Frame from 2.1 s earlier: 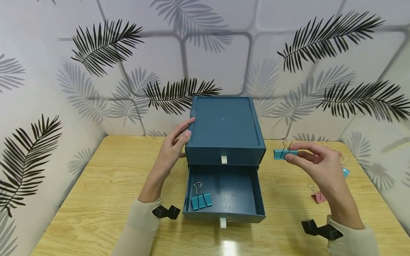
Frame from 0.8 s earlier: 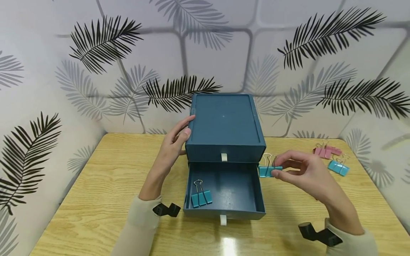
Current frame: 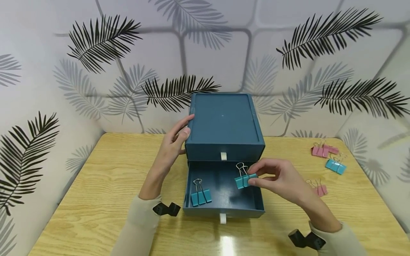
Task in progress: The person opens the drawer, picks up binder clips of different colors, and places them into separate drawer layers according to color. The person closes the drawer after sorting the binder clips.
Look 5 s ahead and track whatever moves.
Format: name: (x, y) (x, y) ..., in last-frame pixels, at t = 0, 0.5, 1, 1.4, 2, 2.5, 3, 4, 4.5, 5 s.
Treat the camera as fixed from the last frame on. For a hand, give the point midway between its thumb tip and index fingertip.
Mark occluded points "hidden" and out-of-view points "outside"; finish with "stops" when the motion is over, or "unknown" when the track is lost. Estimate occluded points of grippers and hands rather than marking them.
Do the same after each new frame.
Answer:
blue binder clip: (245, 181) (226, 183) (217, 184) stops
right hand: (247, 174) (231, 176) (222, 176) (219, 175) (219, 178) (223, 175) (239, 165) (287, 144) (316, 140) (330, 142)

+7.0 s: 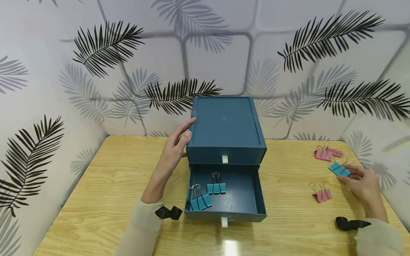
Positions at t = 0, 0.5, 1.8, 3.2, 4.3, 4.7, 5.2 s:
blue binder clip: (340, 170) (344, 171) (327, 155) (286, 166) (263, 185) (247, 189) (233, 192)
right hand: (331, 168) (333, 167) (321, 153) (284, 162) (266, 181) (250, 183) (237, 183)

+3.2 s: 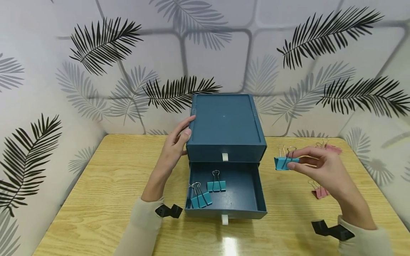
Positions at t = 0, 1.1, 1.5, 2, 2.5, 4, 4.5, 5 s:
blue binder clip: (286, 163) (264, 182) (248, 187) (234, 189) (229, 191) stops
right hand: (284, 159) (265, 178) (250, 181) (237, 181) (232, 182) (241, 210) (226, 217) (223, 214)

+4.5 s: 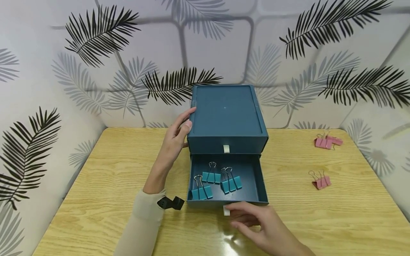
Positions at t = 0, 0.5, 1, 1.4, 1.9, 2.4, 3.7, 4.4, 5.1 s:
dark blue drawer with white tab: (227, 186) (228, 186) (227, 181) (227, 174) (226, 166) (226, 161) stops
right hand: (226, 209) (224, 206) (224, 198) (223, 184) (223, 170) (222, 163) (227, 175) (221, 173) (222, 185)

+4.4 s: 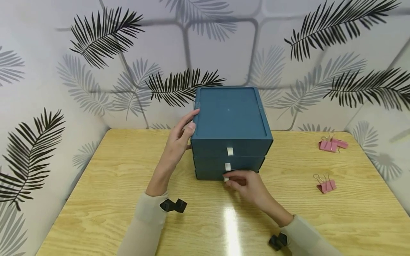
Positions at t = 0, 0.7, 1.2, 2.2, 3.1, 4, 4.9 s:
dark blue drawer with white tab: (227, 176) (228, 181) (227, 190) (227, 195) stops
right hand: (225, 176) (225, 187) (225, 204) (226, 214) (271, 181) (320, 170) (315, 178)

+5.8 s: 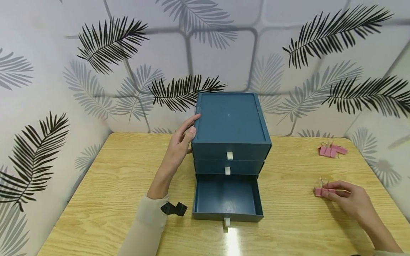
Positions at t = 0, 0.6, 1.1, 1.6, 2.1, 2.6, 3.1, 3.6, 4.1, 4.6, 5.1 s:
pink binder clip: (324, 192) (319, 184) (309, 178) (300, 168) (291, 167) (283, 172) (273, 178) (262, 188) (248, 193) (232, 194) (218, 197)
right hand: (313, 185) (311, 179) (303, 172) (295, 165) (287, 165) (280, 169) (270, 174) (260, 183) (248, 186) (235, 188) (221, 190)

